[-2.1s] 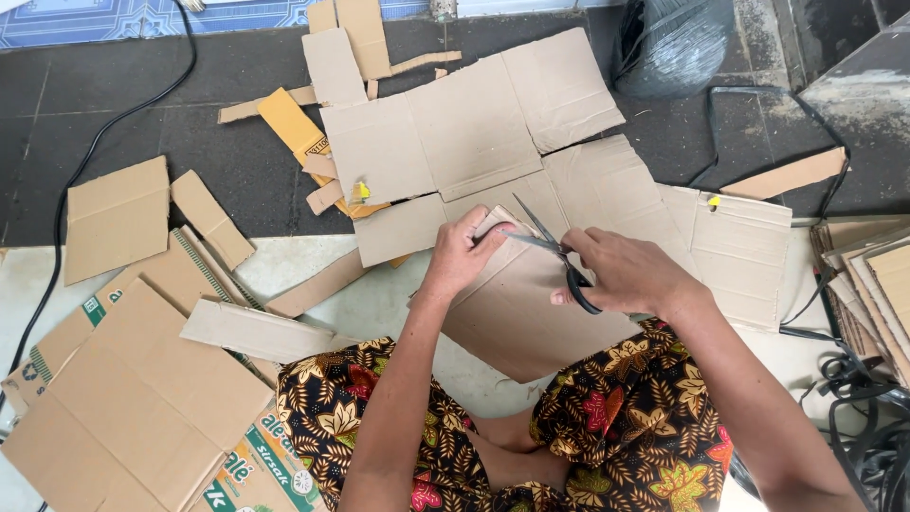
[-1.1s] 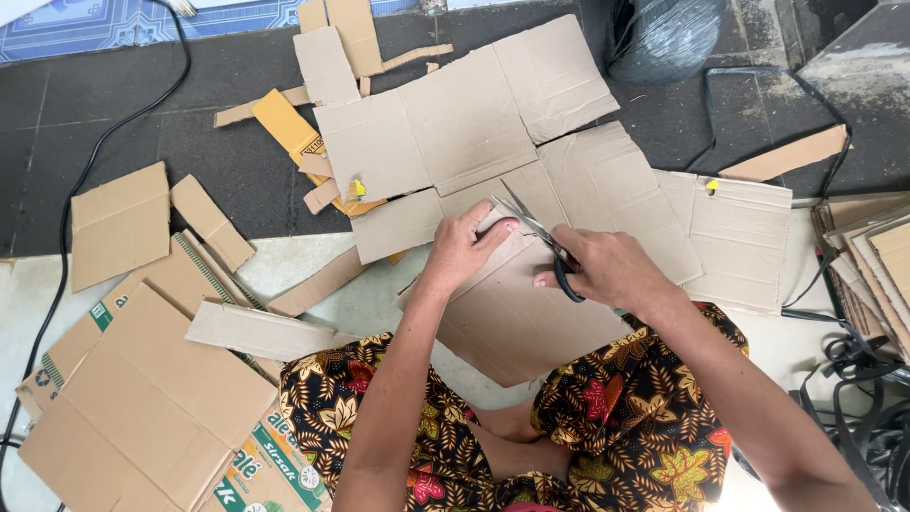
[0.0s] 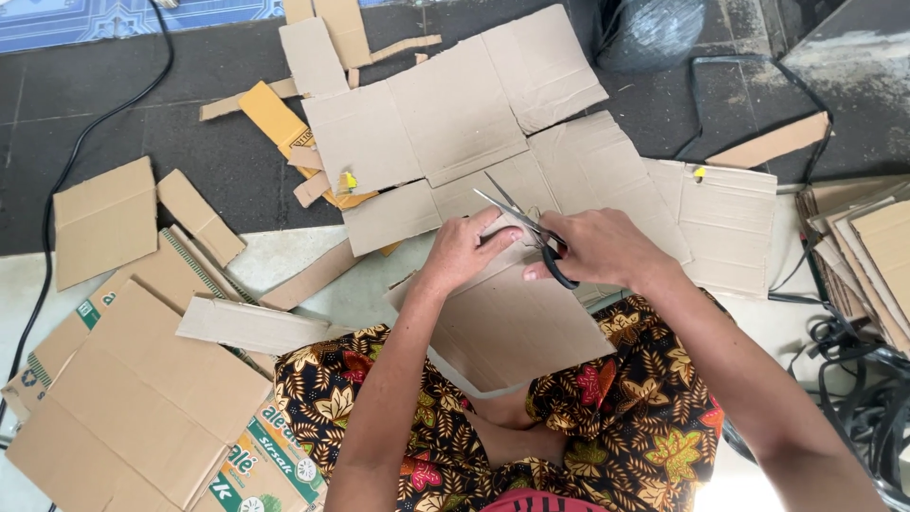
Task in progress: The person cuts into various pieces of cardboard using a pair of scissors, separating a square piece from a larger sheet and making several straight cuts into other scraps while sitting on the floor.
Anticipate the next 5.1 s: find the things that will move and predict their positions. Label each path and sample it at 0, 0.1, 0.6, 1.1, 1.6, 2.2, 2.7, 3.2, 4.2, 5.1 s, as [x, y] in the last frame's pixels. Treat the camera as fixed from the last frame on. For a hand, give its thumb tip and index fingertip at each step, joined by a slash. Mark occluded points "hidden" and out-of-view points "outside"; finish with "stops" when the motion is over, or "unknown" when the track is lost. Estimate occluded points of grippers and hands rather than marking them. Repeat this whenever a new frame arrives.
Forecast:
black-handled scissors: [539, 233] [537, 235] [535, 228] [570, 216] [576, 198] [594, 228] [581, 242] [584, 239] [594, 243] [631, 231]
grey cardboard square: [505, 310] [501, 310] [499, 309] [497, 262] [515, 226] [480, 230] [489, 249] [493, 251] [502, 239] [371, 215]
left hand: [515, 234]/[498, 236] [514, 235]/[496, 237] [514, 239]/[493, 240] [460, 205]/[447, 215] [483, 219]/[449, 201] [426, 238]/[415, 231] [438, 247]/[432, 245] [418, 249]/[428, 242] [466, 263]/[460, 260] [345, 271]/[346, 267]
right hand: [523, 275]/[552, 254] [530, 273]/[553, 253] [544, 262]/[550, 243] [555, 254]/[557, 225] [586, 221]/[576, 195] [562, 236]/[579, 218] [558, 255]/[566, 242] [561, 254]/[566, 242] [566, 253]/[575, 242] [607, 240]/[641, 232]

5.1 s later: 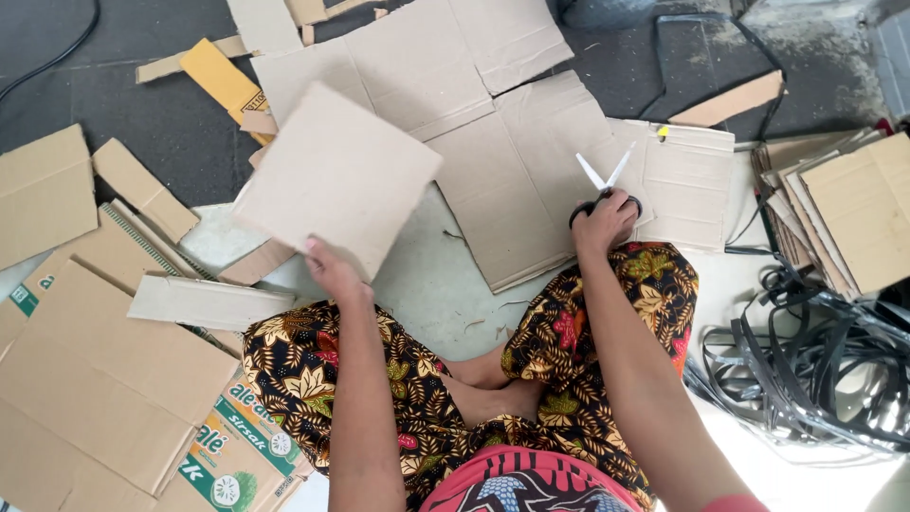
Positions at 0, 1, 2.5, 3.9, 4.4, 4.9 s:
black-handled scissors: [604, 192] [557, 211] [501, 194] [576, 141] [650, 185] [508, 185]
grey cardboard square: [338, 182] [439, 212] [446, 206] [497, 129] [591, 166] [590, 165]
large flattened cardboard sheet: [464, 114] [380, 106] stops
left hand: [314, 242]/[315, 238] [386, 222]/[376, 221] [380, 220]/[375, 217] [409, 269]/[374, 227] [415, 271]/[380, 232] [423, 259]/[380, 225]
right hand: [580, 203]/[614, 192] [534, 204]/[540, 209] [493, 210]/[500, 189] [544, 151]/[565, 135] [640, 202]/[648, 186] [510, 207]/[511, 187]

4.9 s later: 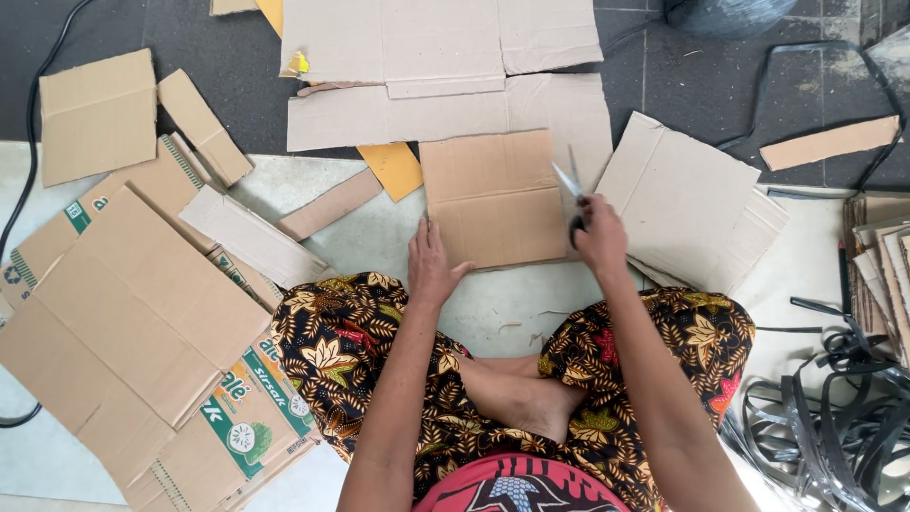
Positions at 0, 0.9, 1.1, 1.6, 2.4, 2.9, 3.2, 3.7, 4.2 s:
black-handled scissors: [579, 202] [557, 208] [579, 210] [563, 214] [574, 203] [545, 208] [540, 211] [546, 208] [551, 209]
brown cardboard square: [493, 199] [488, 200] [486, 198] [482, 202] [479, 207] [471, 202] [473, 197] [479, 197] [481, 201]
left hand: [474, 266]/[435, 221] [471, 251]/[445, 209] [467, 251]/[447, 206] [472, 242]/[485, 208] [469, 251]/[466, 192] [492, 242]/[461, 189] stops
right hand: [576, 226]/[582, 204] [555, 234]/[563, 210] [565, 230]/[584, 213] [552, 232]/[566, 216] [553, 219]/[574, 205] [535, 227]/[553, 209] [544, 236]/[548, 210] [551, 232]/[556, 208] [548, 232]/[556, 210]

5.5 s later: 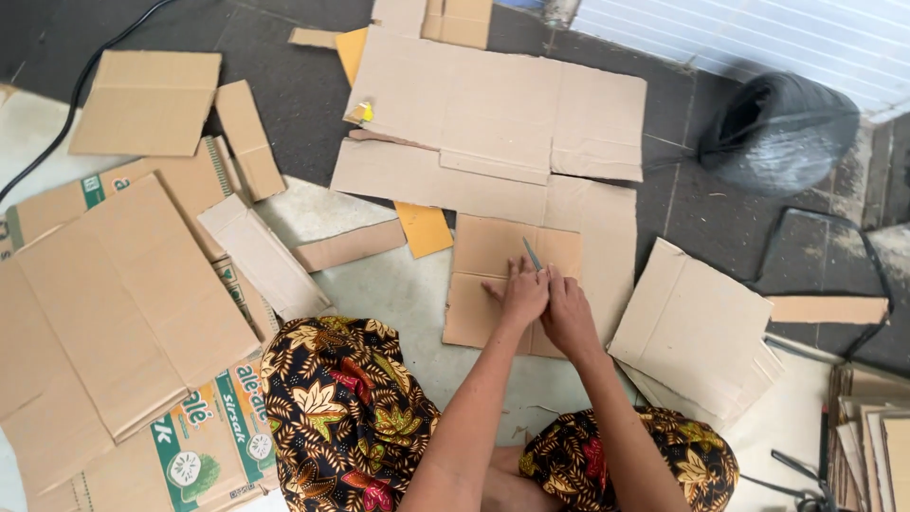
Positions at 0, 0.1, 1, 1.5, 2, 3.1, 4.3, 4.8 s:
black-handled scissors: [539, 267] [545, 269] [538, 209] [533, 200] [534, 205] [556, 211] [575, 217] [612, 225]
left hand: [545, 271]/[539, 262] [542, 265]/[540, 265] [516, 265]/[517, 240] [521, 266]/[529, 239] [519, 267]/[532, 240] [512, 269]/[531, 240] [531, 268]/[521, 227] [531, 273]/[520, 234]
right hand: [542, 304]/[550, 268] [550, 291]/[547, 264] [506, 218]/[498, 222] [501, 212]/[488, 216] [497, 216]/[492, 221] [520, 218]/[504, 221] [541, 222]/[517, 222] [582, 227]/[554, 228]

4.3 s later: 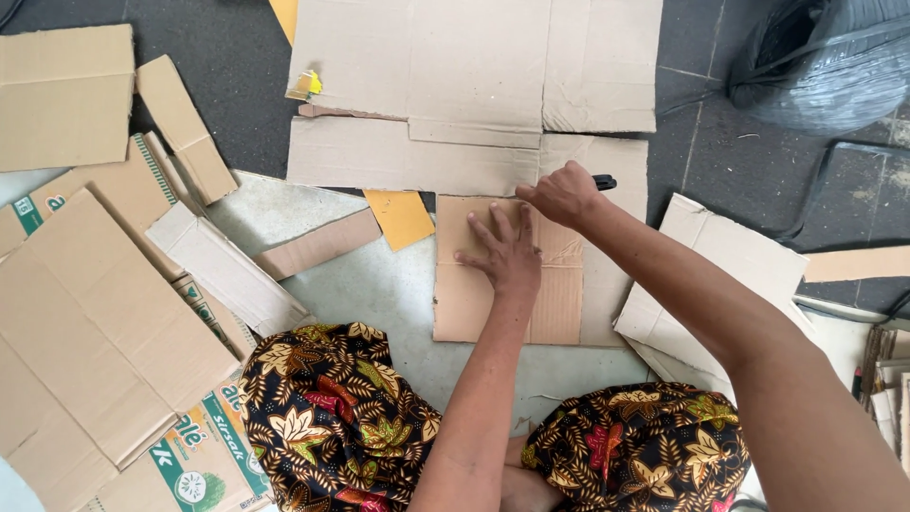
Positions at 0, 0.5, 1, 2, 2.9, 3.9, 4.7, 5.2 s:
black-handled scissors: [590, 183] [635, 192] [645, 195] [661, 215] [608, 244] [595, 276] [603, 289] [587, 327]
brown cardboard square: [509, 270] [510, 273] [512, 275] [508, 279] [497, 283] [494, 280] [496, 275] [487, 278]
left hand: [539, 256]/[525, 208] [540, 261]/[525, 215] [552, 255]/[568, 223] [567, 282]/[567, 228] [559, 286]/[569, 227] [556, 280]/[569, 229] [557, 308]/[562, 234] [555, 310]/[551, 248]
right hand: [550, 194]/[521, 195] [598, 198]/[565, 200] [606, 205]/[581, 202] [625, 217]/[592, 206] [615, 258]/[612, 250] [580, 266]/[580, 267] [579, 274]/[578, 274] [577, 319]/[576, 316]

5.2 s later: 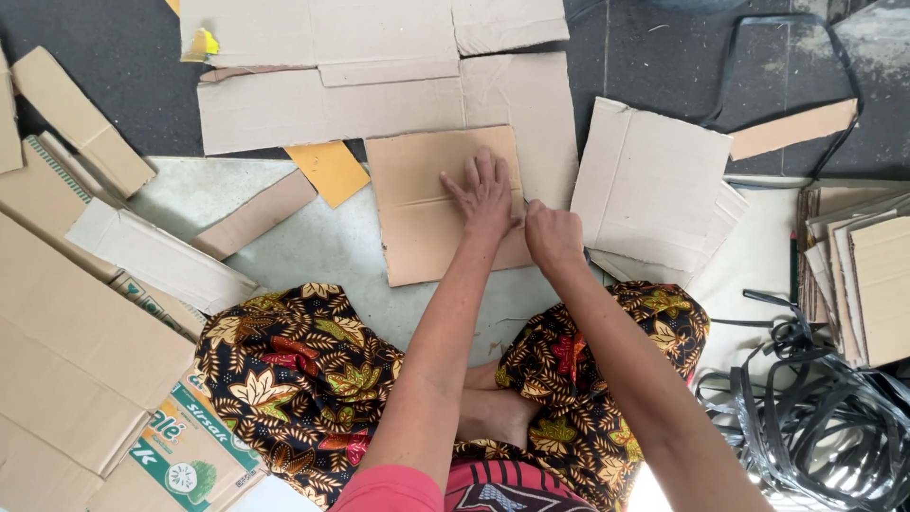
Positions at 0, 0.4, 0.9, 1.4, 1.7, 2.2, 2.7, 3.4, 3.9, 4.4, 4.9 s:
black-handled scissors: [552, 232] [566, 218] [556, 266] [560, 285] [555, 232] [552, 251] [554, 286] [566, 260] [514, 303] [525, 301] [551, 281]
brown cardboard square: [449, 205] [448, 197] [450, 196] [451, 195] [447, 194] [445, 192] [448, 191] [460, 210] [421, 235] [444, 298] [430, 334]
large flattened cardboard sheet: [404, 68] [404, 68] [404, 68] [404, 68] [404, 68] [404, 68] [404, 68] [404, 68] [404, 68] [404, 68] [420, 54]
left hand: [519, 222]/[504, 162] [516, 243]/[502, 166] [513, 238]/[504, 165] [518, 240]/[504, 165] [516, 246]/[502, 164] [513, 241]/[500, 161] [517, 242]/[501, 162] [476, 226]/[435, 194] [371, 261]/[341, 256] [355, 285]/[361, 284] [339, 319]/[334, 326]
right hand: [541, 226]/[540, 224] [540, 208]/[541, 212] [547, 262]/[547, 261] [552, 280]/[555, 272] [557, 234]/[558, 235] [541, 247]/[542, 253] [546, 284]/[550, 284] [552, 251]/[568, 247] [491, 284]/[501, 275] [523, 267]/[524, 277] [549, 226]/[555, 242]

